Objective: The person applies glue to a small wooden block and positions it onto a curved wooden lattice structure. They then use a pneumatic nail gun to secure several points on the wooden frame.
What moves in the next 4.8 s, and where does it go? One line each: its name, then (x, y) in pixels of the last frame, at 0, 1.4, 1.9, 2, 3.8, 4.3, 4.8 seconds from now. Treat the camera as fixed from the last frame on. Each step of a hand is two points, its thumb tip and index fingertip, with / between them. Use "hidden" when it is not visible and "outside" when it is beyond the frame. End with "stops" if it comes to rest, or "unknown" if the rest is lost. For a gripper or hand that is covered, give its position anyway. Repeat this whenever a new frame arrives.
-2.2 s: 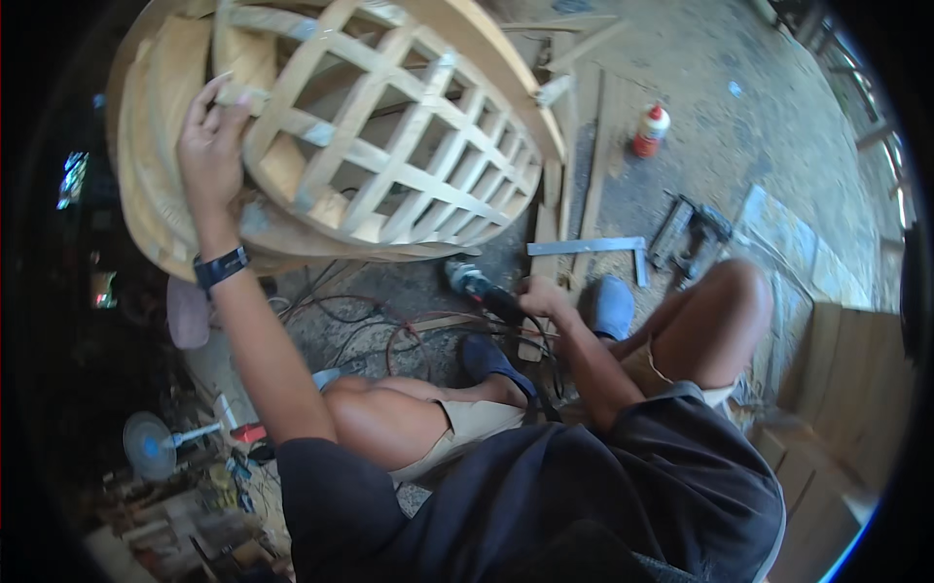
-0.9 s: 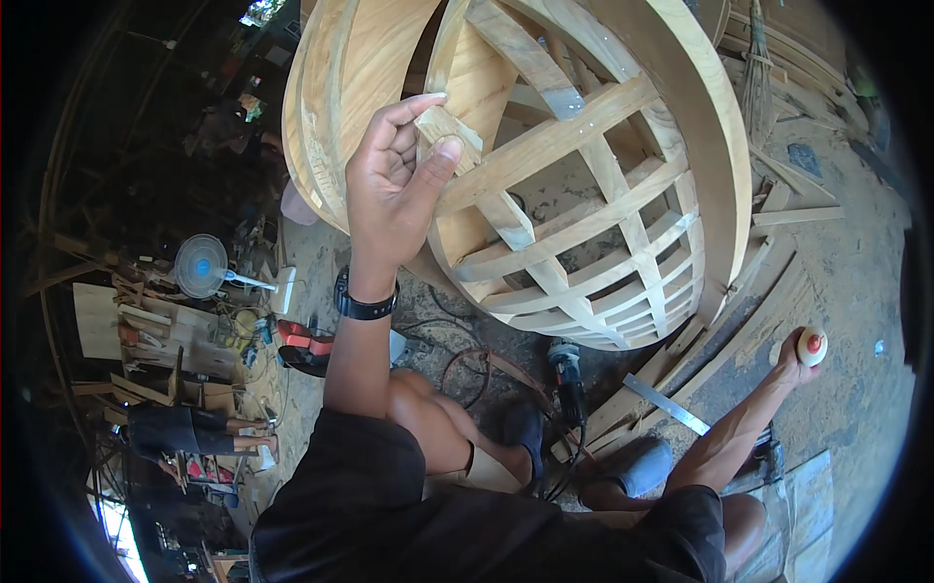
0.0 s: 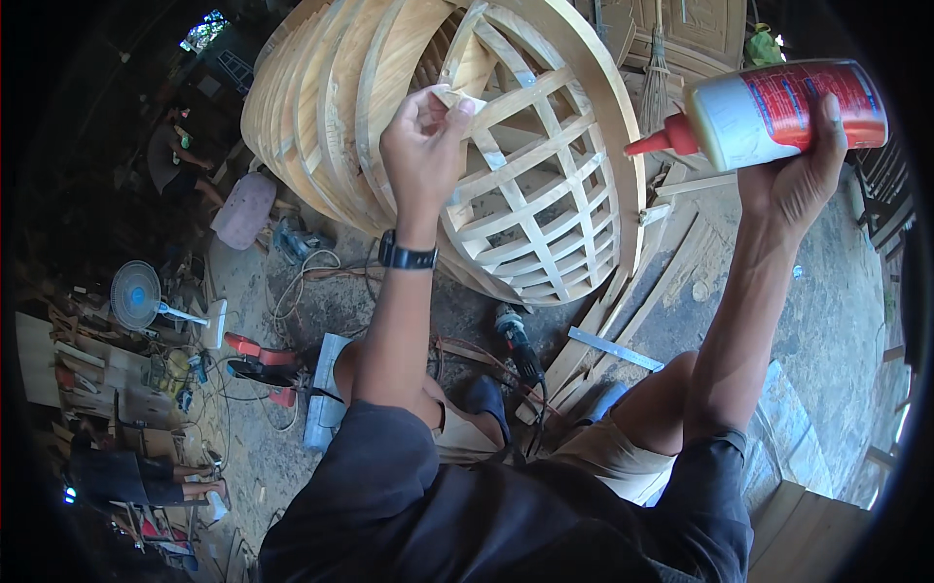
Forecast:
red and white glue bottle: (773, 117) (680, 114) (678, 105) (677, 104) (674, 111) (667, 107) (622, 141)
small wooden block: (458, 102) (520, 235) (525, 231) (524, 231) (526, 233) (521, 231) (468, 247)
left hand: (475, 106)/(452, 95) (525, 252)/(508, 204) (528, 251)/(510, 202) (528, 251)/(509, 203) (531, 250)/(511, 202) (526, 249)/(507, 205) (491, 238)/(473, 197)
right hand: (828, 102)/(815, 75) (778, 102)/outside (769, 88)/outside (761, 86)/outside (752, 62)/outside (743, 53)/(634, 1) (641, 107)/(592, 98)

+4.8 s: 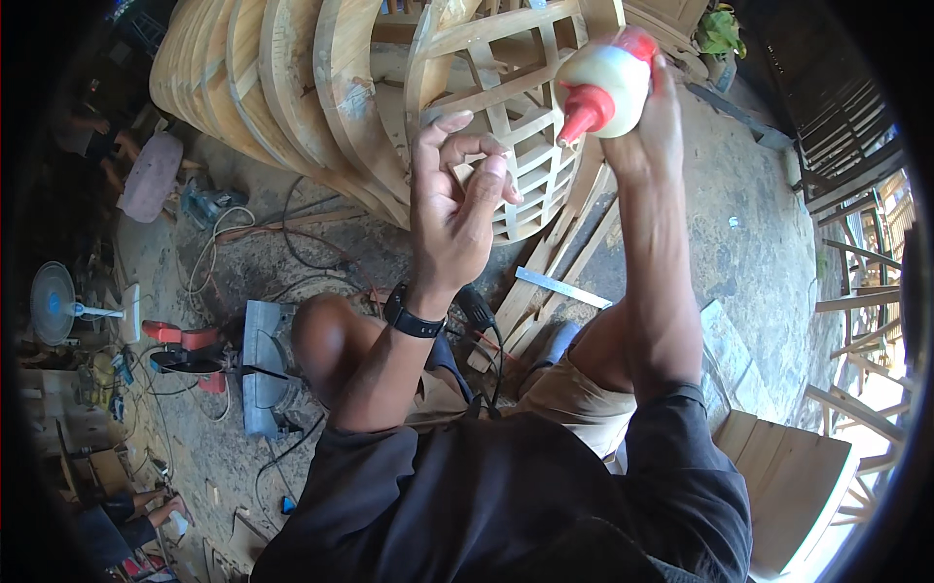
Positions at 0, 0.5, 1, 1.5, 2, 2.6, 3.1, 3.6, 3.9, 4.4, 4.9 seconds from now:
red and white glue bottle: (607, 85) (517, 164) (508, 242) (503, 273) (428, 268) (487, 251) (495, 242) (488, 244) (487, 245) (497, 259) (503, 266)
left hand: (502, 165)/(480, 117) (538, 223)/(504, 150) (532, 265)/(518, 230) (510, 290)/(502, 266) (489, 273)/(481, 272) (492, 268)/(496, 242) (500, 262)/(502, 242) (495, 266)/(498, 237) (497, 267)/(498, 240) (506, 275)/(501, 253) (518, 284)/(504, 268)
right hand: (659, 58)/(610, 37) (573, 136)/(559, 128) (537, 249)/(521, 227) (540, 270)/(529, 261) (530, 281)/(528, 269) (511, 268)/(525, 269) (517, 257)/(524, 262) (518, 263)/(529, 258) (523, 264)/(529, 257) (525, 266)/(527, 247) (528, 265)/(526, 256)

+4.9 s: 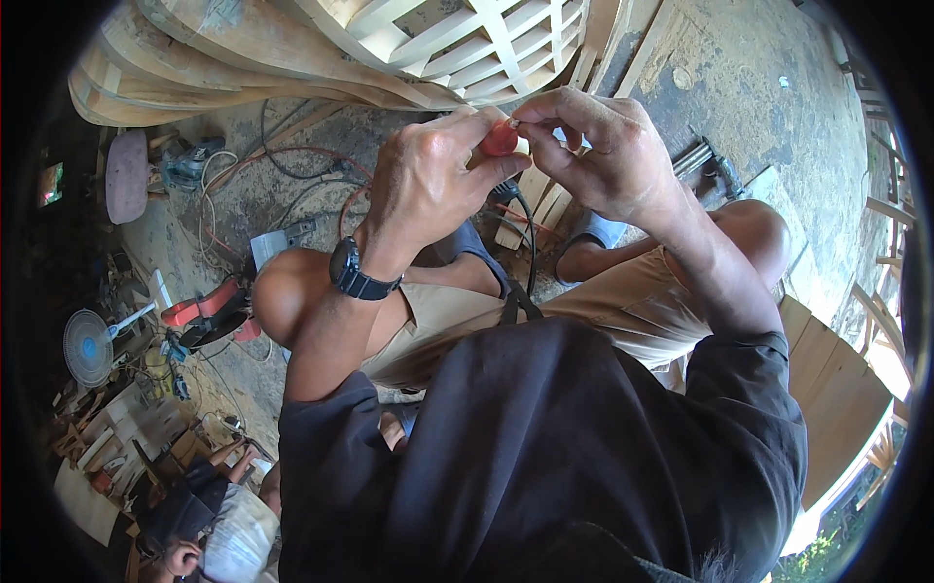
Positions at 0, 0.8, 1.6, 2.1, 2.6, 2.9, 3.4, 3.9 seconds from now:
red and white glue bottle: (496, 138) (501, 147) (499, 142) (497, 140) (501, 140) (500, 143) (519, 141) (501, 143)
right hand: (531, 135)/(525, 122) (539, 132)/(527, 118) (538, 135)/(525, 113) (545, 134)/(532, 118) (547, 136)/(519, 93) (561, 125)/(519, 58) (571, 126)/(523, 62) (563, 129)/(515, 80)

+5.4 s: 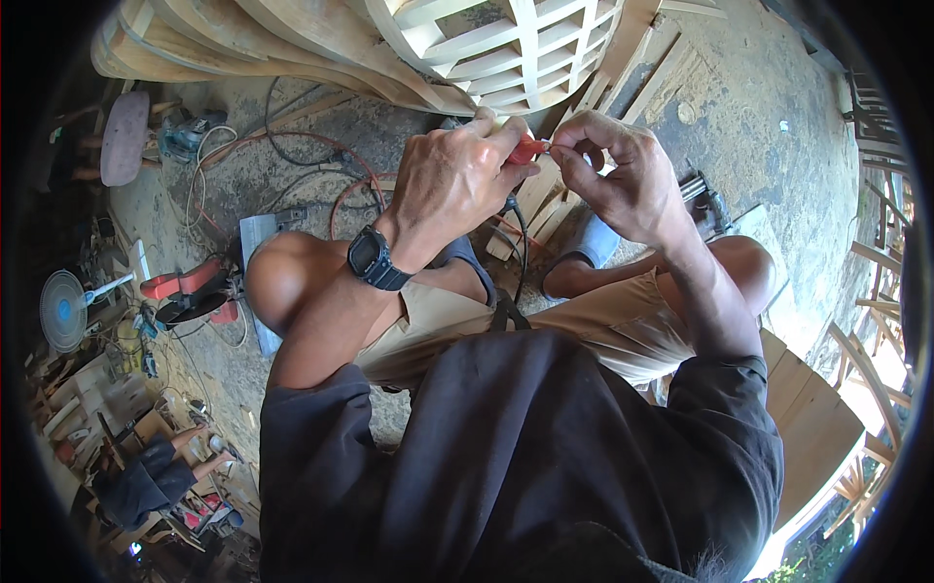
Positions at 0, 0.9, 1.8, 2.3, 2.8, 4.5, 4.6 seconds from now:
red and white glue bottle: (520, 150) (528, 205) (510, 249) (511, 254) (509, 252) (526, 192) (527, 191)
left hand: (530, 166)/(518, 143) (557, 191)/(533, 172) (545, 234)/(530, 214) (542, 241)/(524, 217) (545, 245)/(521, 222) (528, 200)/(510, 187) (528, 199)/(510, 186)
right hand: (562, 156)/(560, 147) (567, 146)/(577, 143) (572, 196)/(565, 177) (569, 188)/(564, 178) (574, 189)/(566, 176) (565, 196)/(571, 180) (564, 196)/(570, 179)

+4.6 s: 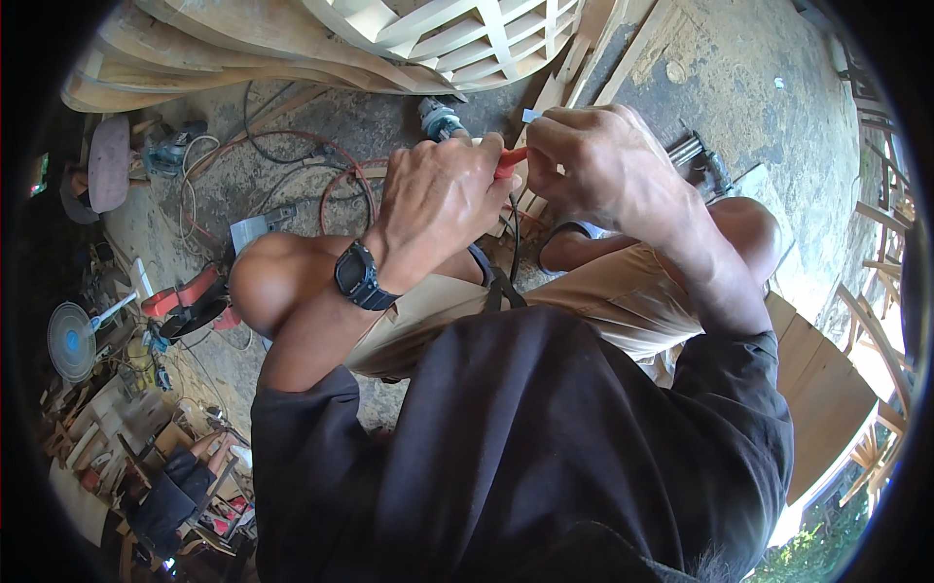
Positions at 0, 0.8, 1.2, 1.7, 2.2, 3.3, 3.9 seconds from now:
red and white glue bottle: (504, 166) (491, 147) (496, 149) (502, 160) (495, 151) (516, 206) (509, 200)
left hand: (505, 174)/(485, 162) (506, 168)/(482, 139) (507, 161)/(479, 145) (501, 171)/(480, 159) (509, 172)/(483, 143) (525, 215)/(508, 197) (513, 209)/(495, 186)
right hand: (541, 168)/(546, 149) (541, 125)/(528, 114) (542, 144)/(532, 126) (538, 173)/(527, 143) (546, 124)/(542, 112) (575, 197)/(546, 180) (544, 184)/(539, 182)

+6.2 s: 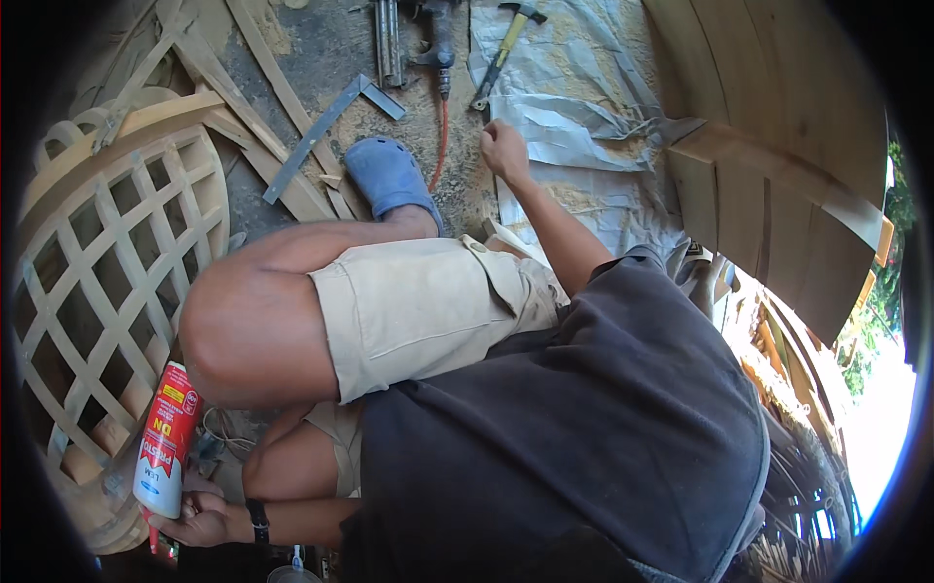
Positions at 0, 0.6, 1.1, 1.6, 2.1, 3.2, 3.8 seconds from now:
red and white glue bottle: (168, 442) (208, 483) (246, 502) (236, 483) (233, 493) (248, 388) (287, 364)
left hand: (150, 519)/(138, 483) (213, 571)/(194, 548) (265, 578)/(244, 559) (248, 557)/(236, 540) (250, 560)/(240, 541) (239, 391)/(223, 380) (272, 355)/(262, 346)
right hand: (485, 133)/(488, 133) (450, 121)/(462, 128) outside (298, 265)/(300, 247) (320, 249)/(329, 236) (288, 398)/(230, 351) (246, 379)/(227, 365)

